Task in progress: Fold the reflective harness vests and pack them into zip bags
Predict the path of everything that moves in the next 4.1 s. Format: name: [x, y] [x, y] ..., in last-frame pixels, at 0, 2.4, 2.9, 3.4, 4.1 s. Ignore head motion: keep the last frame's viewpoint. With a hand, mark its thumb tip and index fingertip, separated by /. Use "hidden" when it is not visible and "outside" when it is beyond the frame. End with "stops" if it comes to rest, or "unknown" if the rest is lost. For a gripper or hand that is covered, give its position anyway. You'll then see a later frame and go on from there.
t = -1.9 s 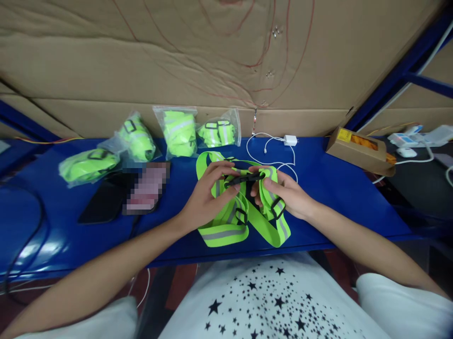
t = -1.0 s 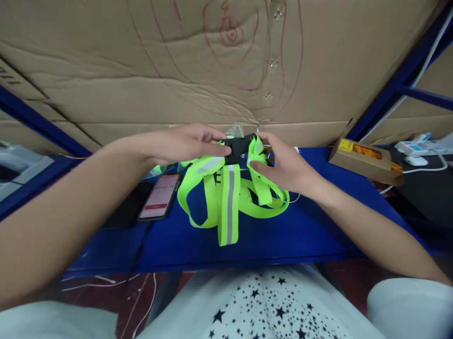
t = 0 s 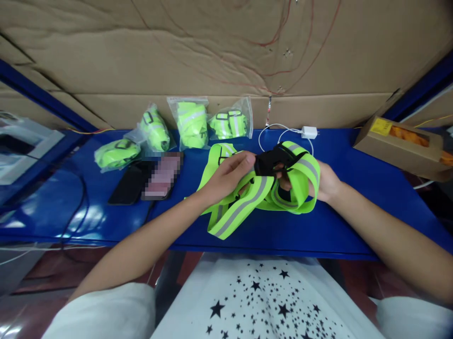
neon green reflective harness vest: [258, 184] [279, 129] [261, 138] [284, 132] [284, 40]
left hand: [257, 156]/[260, 166] [208, 148]/[215, 144] [210, 163]/[233, 170] [238, 128]/[241, 108] [300, 38]/outside

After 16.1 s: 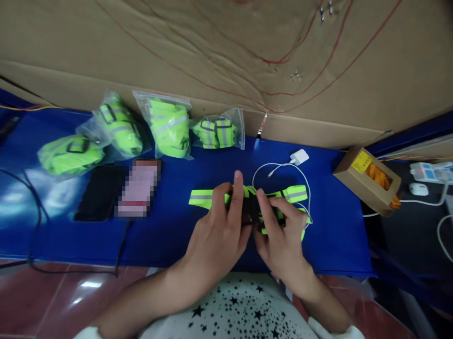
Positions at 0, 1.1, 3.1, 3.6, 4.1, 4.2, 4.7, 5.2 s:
neon green reflective harness vest: [251, 205] [250, 182] hidden hidden [235, 197] [233, 199] [234, 202] [236, 199]
left hand: [237, 219]/[242, 172] [267, 166]/[256, 127] unknown
right hand: [263, 220]/[262, 193] [265, 155]/[258, 143] [202, 214]/[196, 182] [246, 203]/[241, 184] [318, 168]/[277, 130] [275, 186]/[266, 139] [265, 168]/[253, 149] [263, 186]/[258, 164]

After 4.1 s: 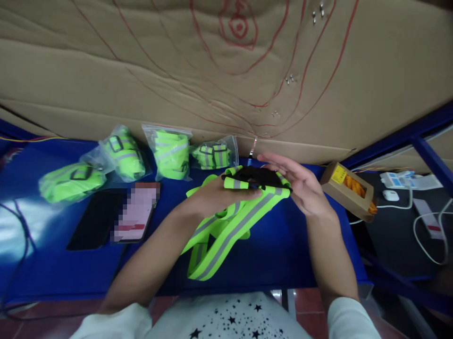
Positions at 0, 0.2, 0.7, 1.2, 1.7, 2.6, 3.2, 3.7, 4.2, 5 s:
neon green reflective harness vest: [234, 212] [232, 213] [233, 216] [235, 214] [253, 218] [258, 250] [239, 259] [227, 248] [241, 242] [234, 237]
left hand: [265, 194]/[261, 180] [265, 196]/[262, 187] [271, 200]/[271, 200] unknown
right hand: [294, 183]/[265, 156] [266, 199]/[257, 163] [258, 185]/[247, 171] [257, 200]/[252, 182] [275, 189]/[279, 169] [319, 209]/[335, 196] [305, 222]/[313, 211] [304, 222]/[313, 213] [315, 223]/[325, 215] [303, 229]/[304, 211]

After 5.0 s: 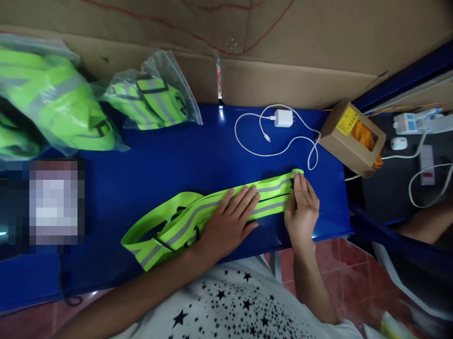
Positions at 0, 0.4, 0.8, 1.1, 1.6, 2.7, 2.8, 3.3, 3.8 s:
neon green reflective harness vest: [209, 215] [201, 220] [203, 220] [205, 216] [194, 218] [196, 219] [207, 214] [205, 204] [216, 201]
left hand: [258, 224]/[261, 196] [249, 227]/[245, 199] [265, 223]/[267, 195] [255, 224]/[257, 194] [247, 224]/[246, 193] [244, 226]/[238, 194] [245, 227]/[244, 197] [232, 220]/[236, 193] [205, 224]/[196, 193]
right hand: [293, 196]/[296, 175] [281, 194]/[294, 176] [281, 193]/[292, 178] [284, 190]/[295, 177] [267, 188]/[261, 174] [251, 192]/[263, 171] [260, 187]/[269, 166] [262, 189]/[249, 162] [247, 186]/[254, 165]

